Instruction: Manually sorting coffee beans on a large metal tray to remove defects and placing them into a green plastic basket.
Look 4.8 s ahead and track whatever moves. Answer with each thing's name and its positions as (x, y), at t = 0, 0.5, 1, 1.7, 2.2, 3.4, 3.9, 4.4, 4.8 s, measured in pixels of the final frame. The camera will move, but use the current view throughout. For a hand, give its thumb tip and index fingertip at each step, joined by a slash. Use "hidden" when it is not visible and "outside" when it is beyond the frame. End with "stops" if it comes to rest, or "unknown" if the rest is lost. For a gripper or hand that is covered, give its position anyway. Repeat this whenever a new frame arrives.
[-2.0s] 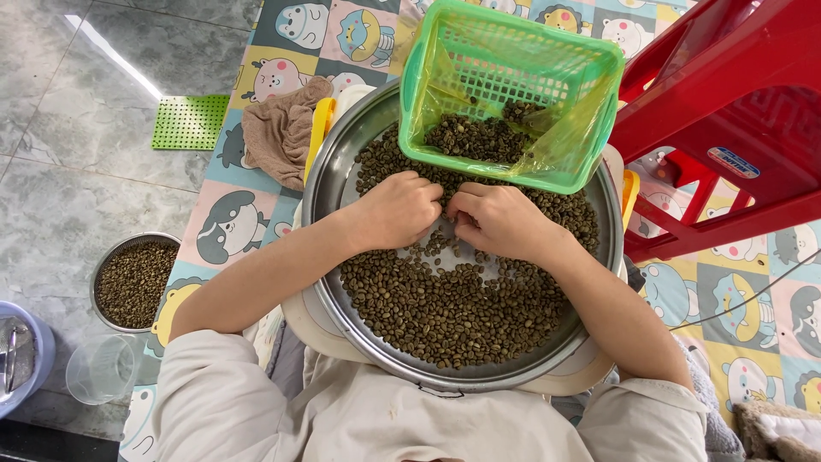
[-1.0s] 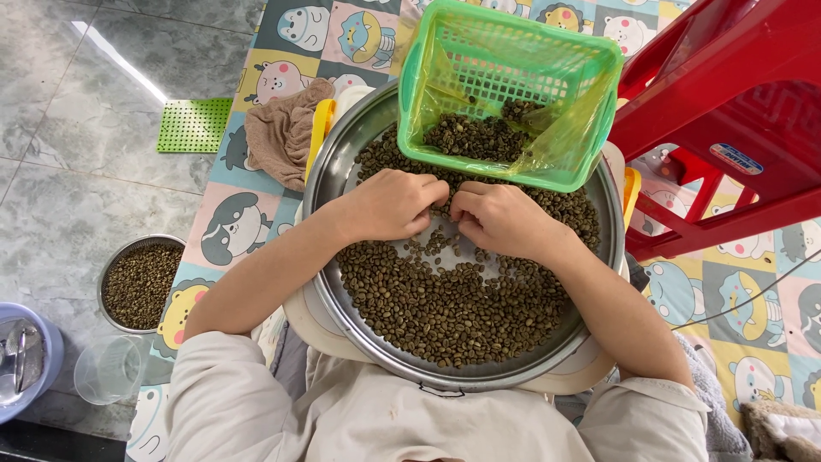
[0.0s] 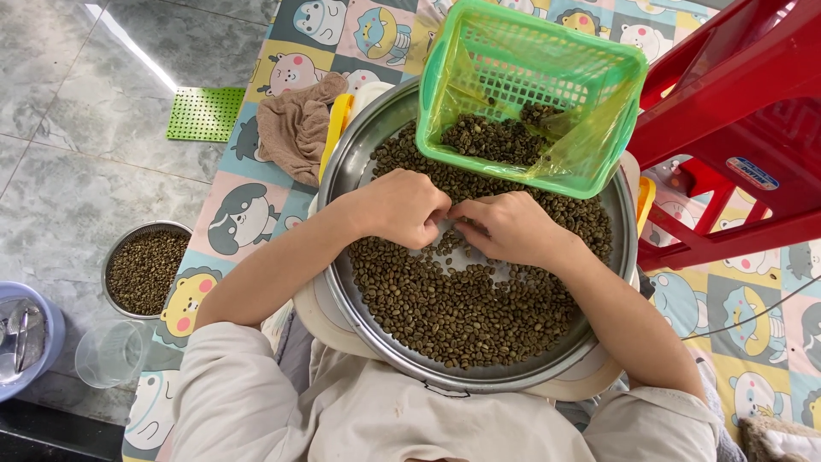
left hand: (428, 217)/(428, 223) (429, 226)/(430, 228) (427, 235)/(419, 237) (431, 222)/(427, 220) (414, 208)/(408, 216) (413, 197)/(410, 220) stops

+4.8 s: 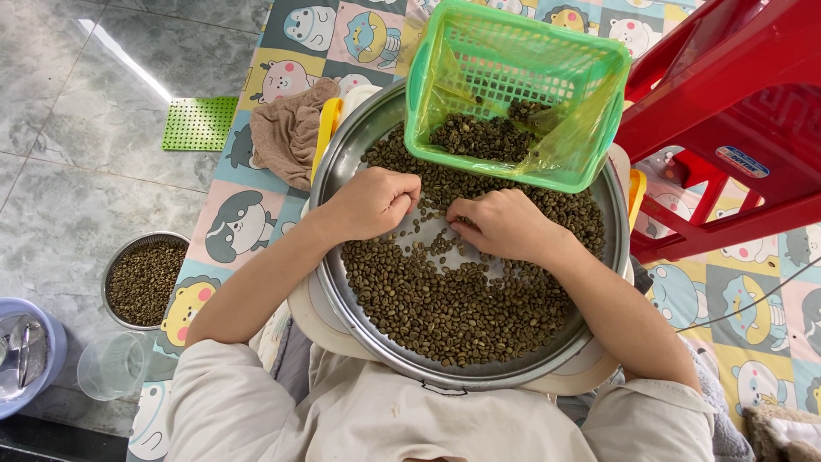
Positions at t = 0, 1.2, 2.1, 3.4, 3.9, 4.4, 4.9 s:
left hand: (398, 192)/(399, 213) (409, 230)/(406, 233) (406, 220)/(399, 227) (472, 158)/(475, 155) (425, 194)/(422, 195) (421, 191)/(420, 189) (416, 208)/(414, 205)
right hand: (460, 224)/(458, 217) (452, 230)/(446, 228) (452, 232)/(448, 230) (453, 227)/(453, 224) (456, 221)/(438, 214) (455, 216)/(439, 206) (451, 216)/(447, 211)

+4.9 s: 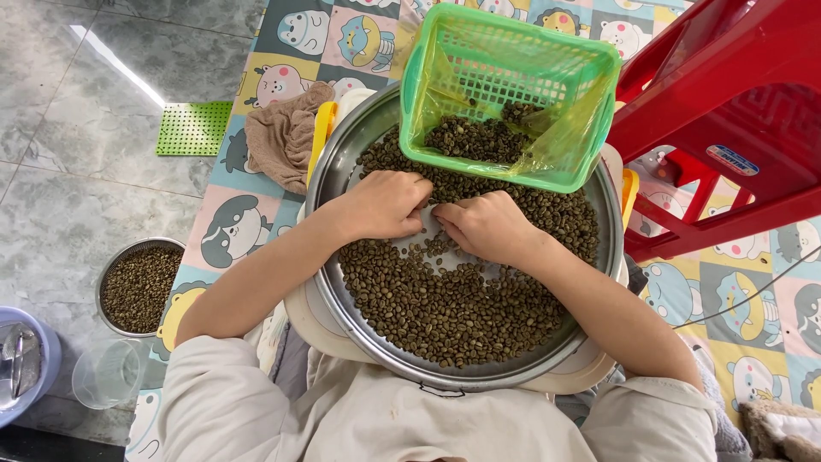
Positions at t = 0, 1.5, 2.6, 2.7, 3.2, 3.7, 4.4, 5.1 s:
left hand: (411, 211)/(410, 207) (411, 193)/(409, 195) (420, 208)/(419, 213) (415, 209)/(415, 213) (406, 194)/(414, 213) (407, 196)/(406, 218) (420, 211)/(416, 217) (416, 221)/(409, 224)
right hand: (446, 218)/(442, 214) (452, 206)/(445, 199) (440, 226)/(441, 225) (448, 219)/(444, 227) (443, 211)/(436, 207) (436, 213)/(437, 208) (449, 221)/(441, 217) (440, 241)/(438, 238)

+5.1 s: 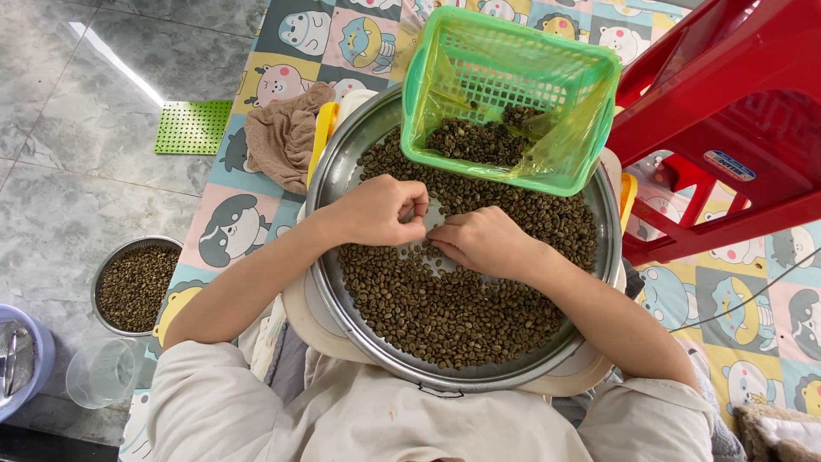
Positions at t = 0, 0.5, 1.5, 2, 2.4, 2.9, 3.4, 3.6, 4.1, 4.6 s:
left hand: (417, 220)/(410, 223) (401, 200)/(399, 217) (407, 232)/(421, 244) (407, 214)/(417, 219) (404, 220)/(419, 222) (405, 226)/(420, 238) (401, 224)/(421, 234) (400, 235)/(422, 254) (401, 234)/(425, 252) (404, 195)/(429, 178)
right hand: (440, 241)/(438, 238) (442, 235)/(440, 230) (441, 234)/(439, 226) (442, 226)/(446, 222) (452, 224)/(448, 232) (453, 229)/(452, 225) (446, 243)/(445, 238) (446, 248)/(444, 243) (444, 247)/(443, 245) (466, 218)/(452, 182)

